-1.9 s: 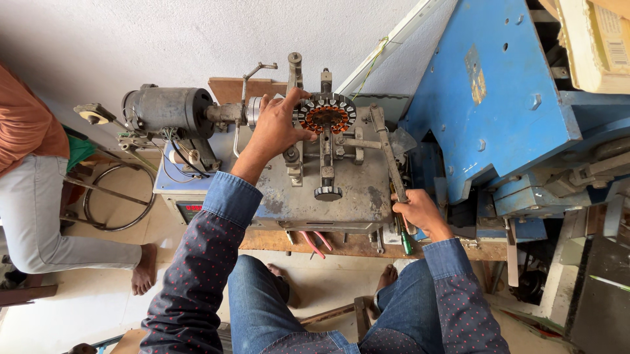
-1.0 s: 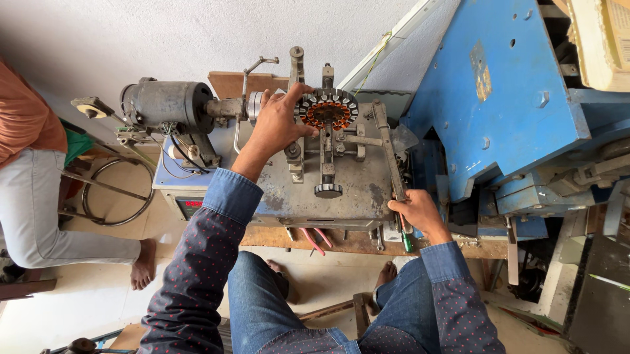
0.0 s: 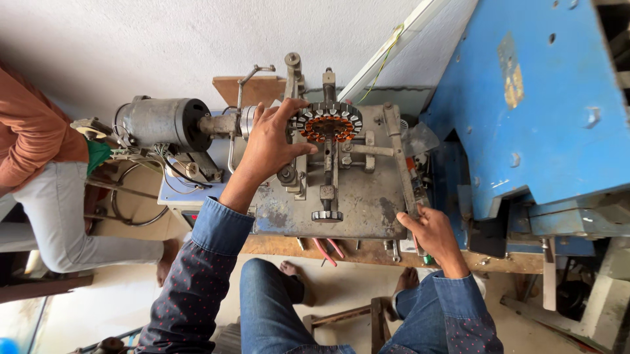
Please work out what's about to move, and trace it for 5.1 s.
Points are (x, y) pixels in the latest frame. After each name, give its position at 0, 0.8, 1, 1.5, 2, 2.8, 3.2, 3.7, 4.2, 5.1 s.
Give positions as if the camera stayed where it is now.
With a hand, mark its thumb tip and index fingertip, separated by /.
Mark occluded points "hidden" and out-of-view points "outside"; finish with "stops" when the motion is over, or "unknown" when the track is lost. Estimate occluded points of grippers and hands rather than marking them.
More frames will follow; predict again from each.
left hand: (315, 151)/(304, 104) (316, 154)/(306, 99) (316, 153)/(305, 97) (317, 152)/(307, 97) (317, 153)/(306, 98) (315, 150)/(302, 95) (315, 150)/(301, 95) (316, 155)/(302, 100) (318, 153)/(303, 99) (321, 154)/(287, 74)
right hand: (399, 215)/(404, 219) (403, 211)/(405, 192) (402, 210)/(405, 191) (403, 210)/(407, 191) (405, 211)/(410, 181) (391, 211)/(404, 182) (384, 201)/(414, 172) (368, 104)/(337, 112) (365, 105)/(331, 111) (372, 115)/(320, 116)

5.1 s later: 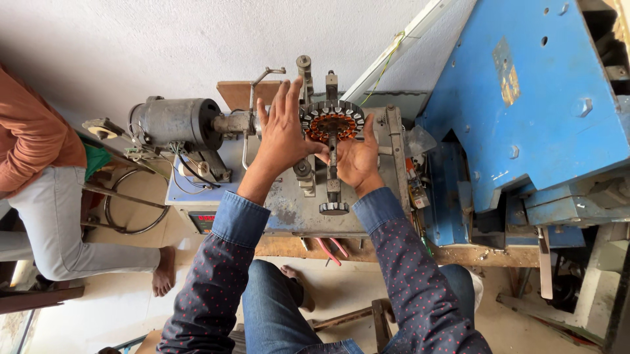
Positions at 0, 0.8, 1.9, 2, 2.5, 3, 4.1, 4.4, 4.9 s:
left hand: (328, 154)/(296, 77) (327, 158)/(298, 82) (313, 152)/(294, 92) (312, 148)/(293, 94) (258, 159)/(222, 140) (227, 131)/(212, 116) (224, 129)/(225, 125) (234, 115)/(238, 112) (268, 160)/(250, 140)
right hand: (376, 116)/(326, 117) (370, 118)/(333, 110) (371, 119)/(324, 115) (372, 118)/(323, 115) (372, 118)/(319, 119) (373, 118)/(322, 117) (380, 117)/(332, 117) (380, 121)/(337, 112) (377, 115)/(321, 118)

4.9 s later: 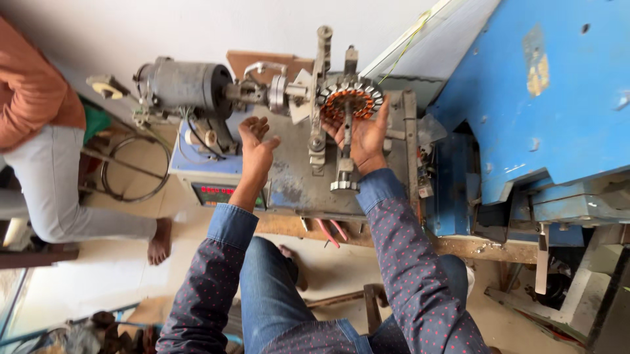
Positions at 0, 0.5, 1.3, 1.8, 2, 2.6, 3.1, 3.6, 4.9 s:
left hand: (276, 135)/(259, 114) (281, 130)/(262, 115) (267, 226)/(243, 212) (279, 222)/(252, 204) (276, 220)/(252, 203) (306, 180)/(300, 192) stops

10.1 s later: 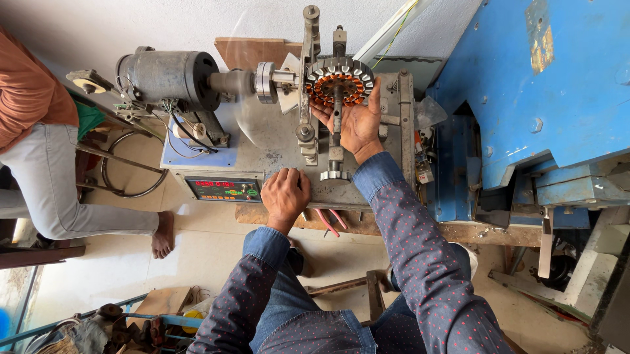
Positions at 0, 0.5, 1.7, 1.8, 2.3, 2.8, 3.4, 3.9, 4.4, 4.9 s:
right hand: (383, 84)/(328, 78) (382, 84)/(327, 78) (382, 83)/(328, 78) (382, 84)/(328, 77) (384, 83)/(333, 77) (389, 87)/(339, 78) (390, 88)/(341, 77) (391, 88)/(342, 77) (389, 88)/(338, 80) (386, 85)/(333, 77)

